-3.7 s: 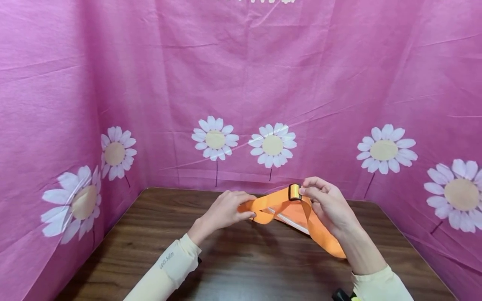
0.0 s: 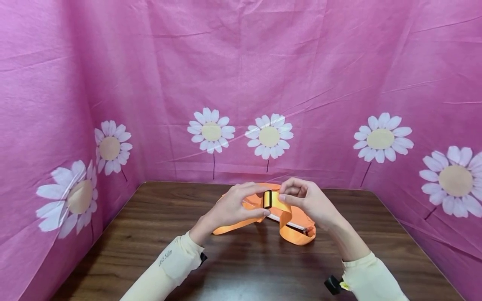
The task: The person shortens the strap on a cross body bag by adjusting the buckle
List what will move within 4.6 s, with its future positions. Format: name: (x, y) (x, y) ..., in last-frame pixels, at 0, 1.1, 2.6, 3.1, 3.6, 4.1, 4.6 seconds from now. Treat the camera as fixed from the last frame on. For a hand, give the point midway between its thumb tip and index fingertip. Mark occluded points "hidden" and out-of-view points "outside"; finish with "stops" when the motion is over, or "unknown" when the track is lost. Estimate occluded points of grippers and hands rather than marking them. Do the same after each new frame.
left hand: (277, 204) (276, 202) (265, 193) (268, 198) (270, 203) (266, 197) (268, 204)

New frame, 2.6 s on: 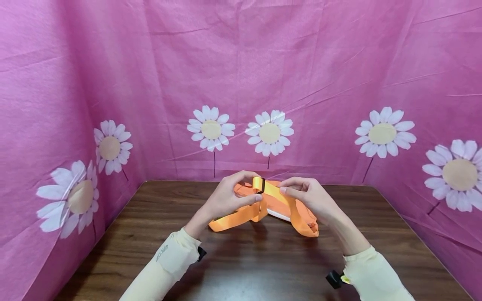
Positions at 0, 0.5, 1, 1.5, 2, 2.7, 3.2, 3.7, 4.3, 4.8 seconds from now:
left hand: (266, 191) (268, 195) (271, 200) (266, 194) (268, 202) (264, 197) (270, 202) (273, 203) stops
right hand: (285, 190) (281, 193) (281, 193) (283, 198) (281, 199) (284, 200) (282, 200) (278, 199) (279, 202) (285, 197)

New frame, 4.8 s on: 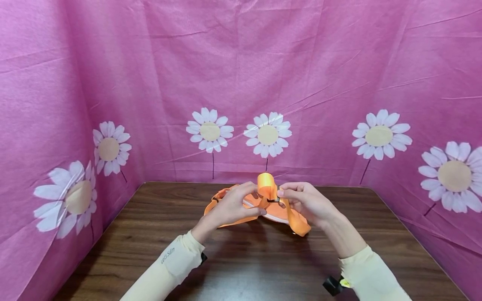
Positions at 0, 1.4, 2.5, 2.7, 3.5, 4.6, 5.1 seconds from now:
left hand: (271, 206) (257, 202) (275, 203) (273, 200) (273, 203) stops
right hand: (283, 197) (291, 190) (281, 203) (283, 201) (281, 201) stops

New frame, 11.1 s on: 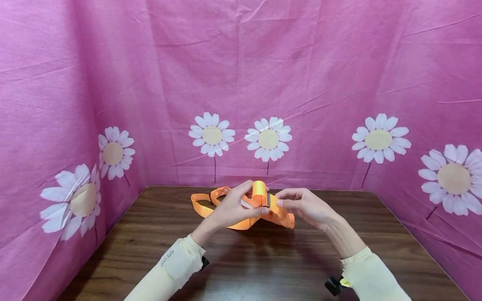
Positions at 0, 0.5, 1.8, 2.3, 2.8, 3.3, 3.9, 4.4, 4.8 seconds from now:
orange cross body bag with strap: (258, 209) (257, 209) (259, 208) (258, 207) (258, 207) (264, 205) stops
left hand: (271, 203) (272, 202) (273, 204) (273, 206) (275, 208) (259, 204) (239, 200) (274, 210) (246, 188)
right hand: (281, 204) (281, 202) (280, 200) (278, 202) (280, 199) (294, 190) (303, 186) (290, 197) (295, 195)

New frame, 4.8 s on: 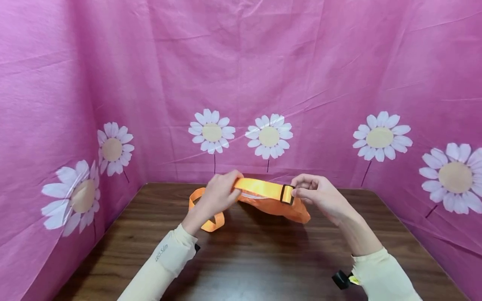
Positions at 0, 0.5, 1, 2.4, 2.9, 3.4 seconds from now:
orange cross body bag with strap: (268, 203) (267, 201) (267, 202) (286, 223) (297, 210) hidden
left hand: (246, 186) (243, 184) (233, 207) (278, 195) (264, 176) unknown
right hand: (297, 194) (295, 196) (324, 193) (332, 174) (337, 156) unknown

